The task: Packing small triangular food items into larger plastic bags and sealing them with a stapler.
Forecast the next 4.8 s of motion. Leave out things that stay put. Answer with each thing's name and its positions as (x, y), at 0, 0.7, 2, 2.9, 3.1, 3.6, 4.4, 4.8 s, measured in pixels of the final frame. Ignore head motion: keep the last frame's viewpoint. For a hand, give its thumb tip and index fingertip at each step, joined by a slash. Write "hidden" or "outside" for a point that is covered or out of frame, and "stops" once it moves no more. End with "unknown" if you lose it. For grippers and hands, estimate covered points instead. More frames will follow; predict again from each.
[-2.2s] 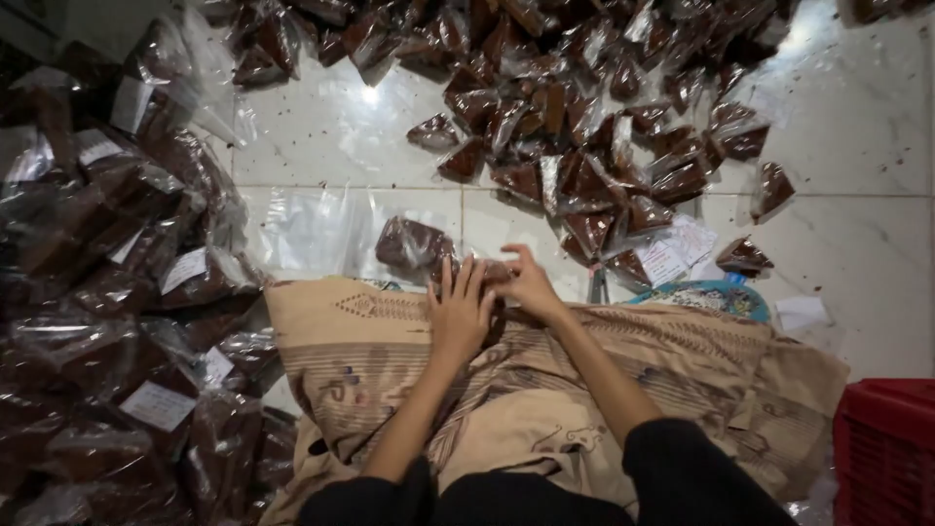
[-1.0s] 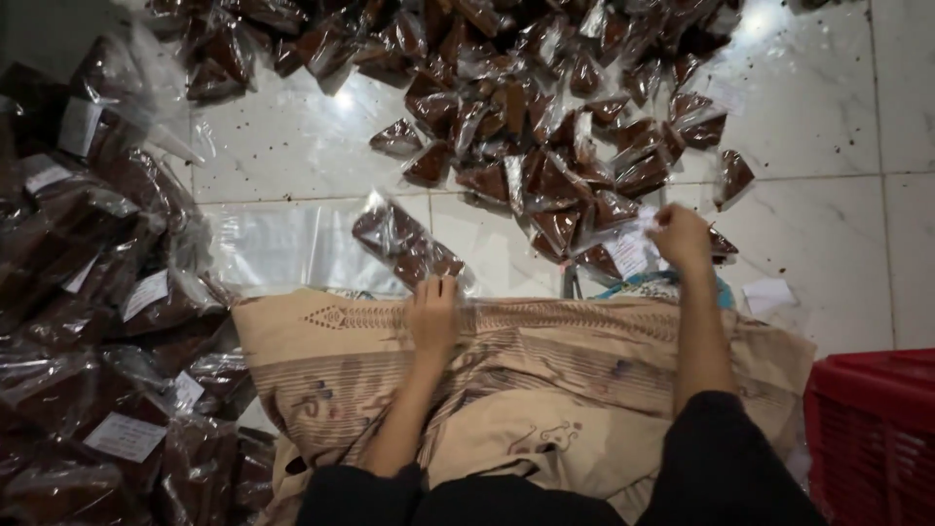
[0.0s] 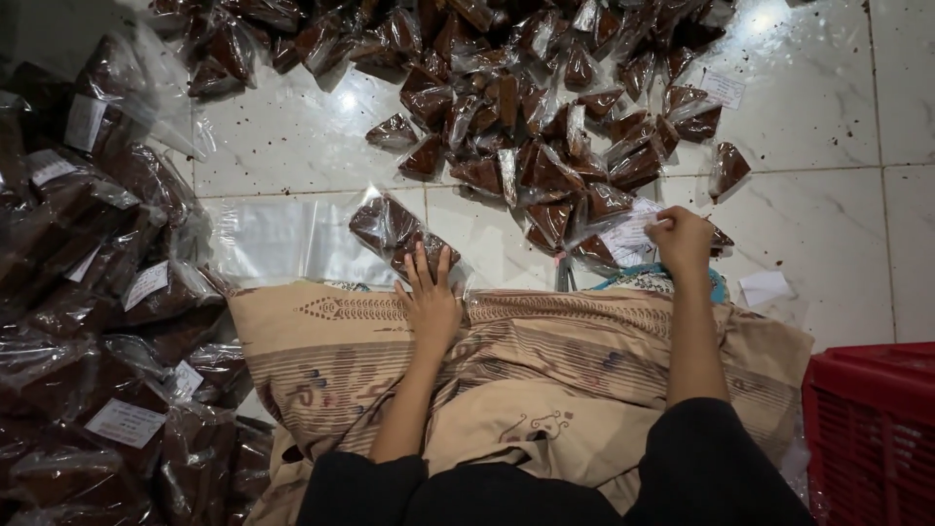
clear plastic bag of brown triangles: (402, 238) (401, 239) (393, 231) (405, 234) (406, 240) (411, 240) (425, 258) (492, 281)
white paper label: (637, 225) (454, 257) (408, 249) (428, 250) (427, 253) (424, 244) hidden hidden
wrapped brown triangle: (549, 221) (549, 221) (497, 244) (508, 256) (476, 301) (472, 285) hidden hidden
left hand: (460, 284)/(446, 247) (475, 284)/(467, 285) (470, 294)/(460, 246) (464, 288)/(457, 285) (452, 292)/(454, 294) (470, 286)/(465, 284) (492, 300)/(488, 226) (486, 294)/(481, 262)
right hand: (653, 231)/(655, 221) (476, 274)/(478, 263) (477, 242)/(504, 204) (501, 274)/(514, 230) (491, 314)/(470, 290) (478, 258)/(481, 252) (499, 253)/(489, 276) (542, 256)/(559, 238)

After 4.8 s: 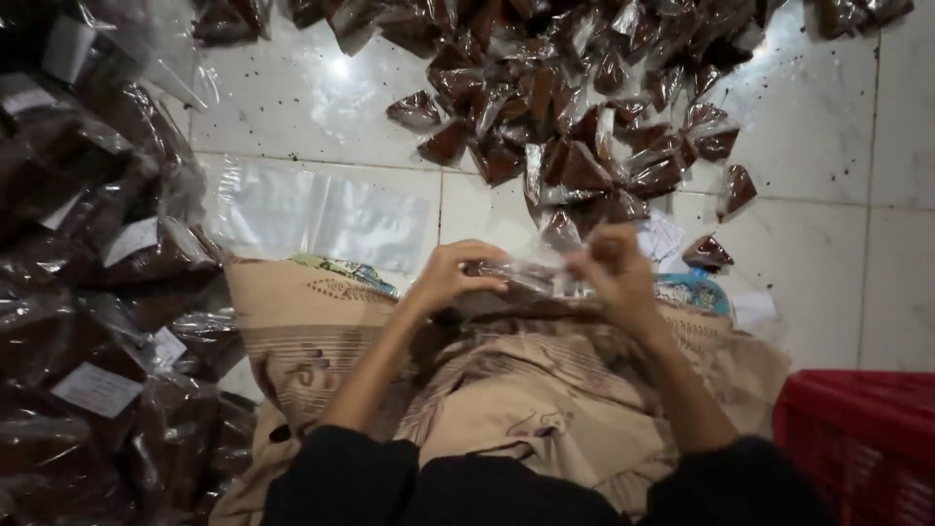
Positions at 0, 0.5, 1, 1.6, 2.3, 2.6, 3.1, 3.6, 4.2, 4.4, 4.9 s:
clear plastic bag of brown triangles: (514, 278) (510, 290) (515, 294) (516, 293) (514, 286) (512, 288) (513, 293) (513, 289) (506, 294) (429, 281) hidden
clear plastic bag of brown triangles: (374, 222) (374, 222) (374, 222) (374, 222) (374, 222) (374, 222) (374, 222) (374, 222) (374, 222) (374, 222) (382, 247)
pink and metal stapler: (586, 275) (586, 275) (586, 275) (586, 275) (555, 233) (553, 255) (545, 248) (544, 232) (547, 228) (514, 243) (551, 288)
left hand: (503, 291)/(502, 259) (517, 311)/(505, 271) (513, 287)/(511, 297) (519, 299)/(514, 267) (513, 275)/(512, 266) (514, 270)/(507, 266) (518, 272)/(511, 269) (512, 275)/(509, 274) (543, 323)/(499, 263) (471, 286)/(418, 254) (418, 253)/(401, 240)
right hand: (570, 257)/(589, 241) (539, 291)/(549, 310) (515, 298)/(515, 265) (512, 273)/(500, 284) (592, 202)/(554, 226) (539, 242)/(520, 255) (549, 251)/(513, 261) (555, 227)/(520, 255) (588, 217)/(537, 245) (528, 213)/(499, 244) (542, 295)/(566, 300)

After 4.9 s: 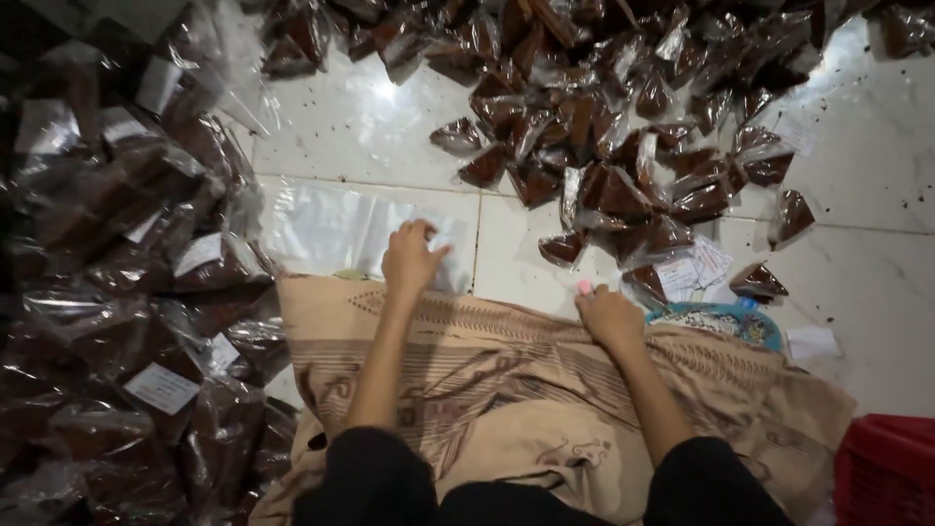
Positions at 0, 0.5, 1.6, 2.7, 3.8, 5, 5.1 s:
clear plastic bag of brown triangles: (416, 245) (422, 226) (425, 228) stops
pink and metal stapler: (587, 292) (634, 281) stops
wrapped brown triangle: (562, 248) (562, 248) (573, 242) (542, 264) hidden hidden hidden
wrapped brown triangle: hidden (593, 196) (519, 242) (481, 301) hidden hidden hidden
wrapped brown triangle: hidden hidden (548, 200) (548, 200) (537, 206) (462, 239) (460, 237)
wrapped brown triangle: hidden hidden hidden (599, 223) (587, 233) (528, 250) (517, 278)
left hand: (450, 250)/(433, 236) (456, 253)/(442, 249) (474, 249)/(466, 257) (473, 270)/(472, 269) (547, 223)/(541, 187) (481, 260)/(472, 214) (482, 260)/(470, 217)
right hand: (576, 297)/(600, 302) (579, 215)/(595, 188) (558, 231)/(572, 233) (515, 295)/(506, 261) (562, 238)/(589, 231) (525, 271)/(527, 240) (516, 294)/(511, 270)

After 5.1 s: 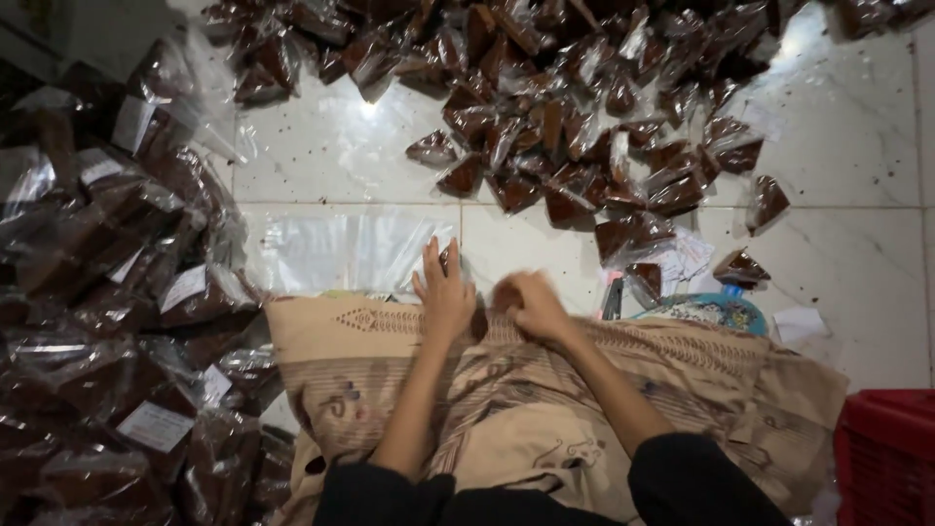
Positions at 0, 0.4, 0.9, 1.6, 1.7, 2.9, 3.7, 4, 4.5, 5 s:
clear plastic bag of brown triangles: (416, 256) (437, 264) (438, 256) (440, 260) (446, 263) (449, 260) (449, 259) (445, 259) stops
wrapped brown triangle: (568, 209) (568, 209) (568, 209) (543, 234) (539, 237) (489, 315) hidden hidden hidden hidden
wrapped brown triangle: hidden hidden hidden hidden hidden (465, 180) (465, 180) (475, 203) (471, 239) hidden
wrapped brown triangle: hidden hidden hidden hidden hidden hidden hidden (559, 206) (552, 255) (536, 293)
left hand: (470, 282)/(454, 241) (502, 313)/(489, 266) (462, 292)/(460, 277) (525, 224)/(536, 219) (497, 277)/(504, 244) (477, 299)/(475, 299) (476, 262)/(468, 264) (468, 227)/(472, 189) (472, 244)/(469, 233) (480, 298)/(472, 252)
right hand: (505, 313)/(499, 290) (503, 299)/(496, 258) (505, 284)/(502, 279) (532, 222)/(528, 217) (515, 239)/(541, 216) (489, 324)/(483, 300) (539, 251)/(532, 269) (539, 204)/(564, 188) (545, 273)/(552, 246) (544, 303)/(535, 289)

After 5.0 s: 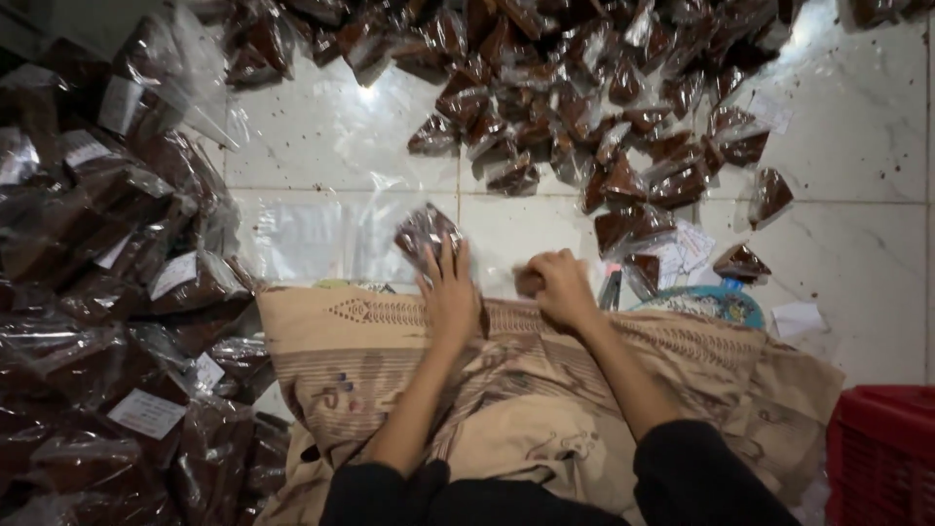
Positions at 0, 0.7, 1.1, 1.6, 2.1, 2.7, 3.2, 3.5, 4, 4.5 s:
clear plastic bag of brown triangles: (432, 245) (428, 222) (424, 213) (429, 221) (432, 227) (424, 216) (414, 212) (426, 213) (440, 234) (442, 233)
white paper label: hidden hidden (664, 240) (679, 240) (507, 280) (459, 258) (417, 239) (432, 241) (444, 250) (452, 247)
wrapped brown triangle: hidden hidden hidden hidden hidden (511, 169) (472, 167) (470, 240) hidden hidden
wrapped brown triangle: hidden hidden hidden hidden hidden hidden (538, 206) (524, 209) (489, 300) hidden
left hand: (473, 285)/(464, 238) (450, 274)/(445, 260) (449, 265)/(455, 269) (470, 268)/(473, 229) (481, 280)/(483, 283) (450, 230)/(448, 226) (491, 182)/(484, 163) (506, 277)/(486, 213) (478, 287)/(474, 288) (510, 281)/(506, 278)
right hand: (537, 290)/(528, 276) (491, 288)/(484, 284) (654, 256)/(668, 240) (691, 246)/(694, 240) (525, 278)/(526, 268) (477, 245)/(476, 242) (518, 214)/(545, 187) (504, 221)/(527, 191) (480, 315)/(479, 300) (509, 284)/(507, 271)

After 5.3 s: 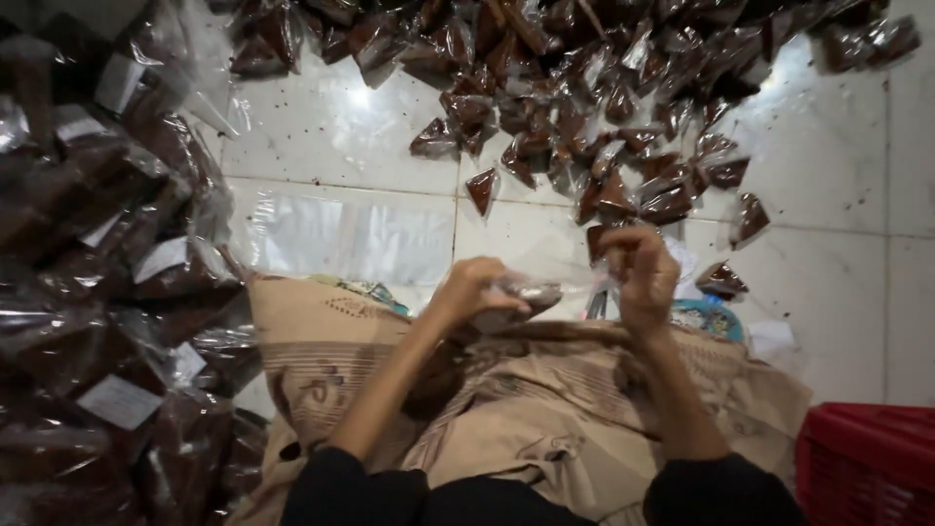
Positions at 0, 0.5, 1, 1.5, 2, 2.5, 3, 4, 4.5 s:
clear plastic bag of brown triangles: (514, 297) (531, 297) (519, 300) (519, 312) (530, 308) (537, 299) (531, 294) hidden hidden
pink and metal stapler: (598, 302) (598, 302) (598, 302) (598, 302) (598, 302) (586, 241) (575, 247) (545, 254) (516, 257)
left hand: (522, 308)/(520, 280) (515, 288)/(511, 289) (527, 319)/(504, 318) (538, 312)/(520, 293) (535, 312)/(530, 292) (537, 286)/(535, 280) (538, 292)/(538, 280) outside outside
right hand: (657, 241)/(604, 244) (577, 280)/(586, 293) (520, 318)/(540, 281) (530, 327)/(528, 312) (573, 272)/(565, 284) (607, 211)/(578, 227) (560, 240)/(546, 269) (541, 258)/(552, 243) (445, 13)/(455, 16)

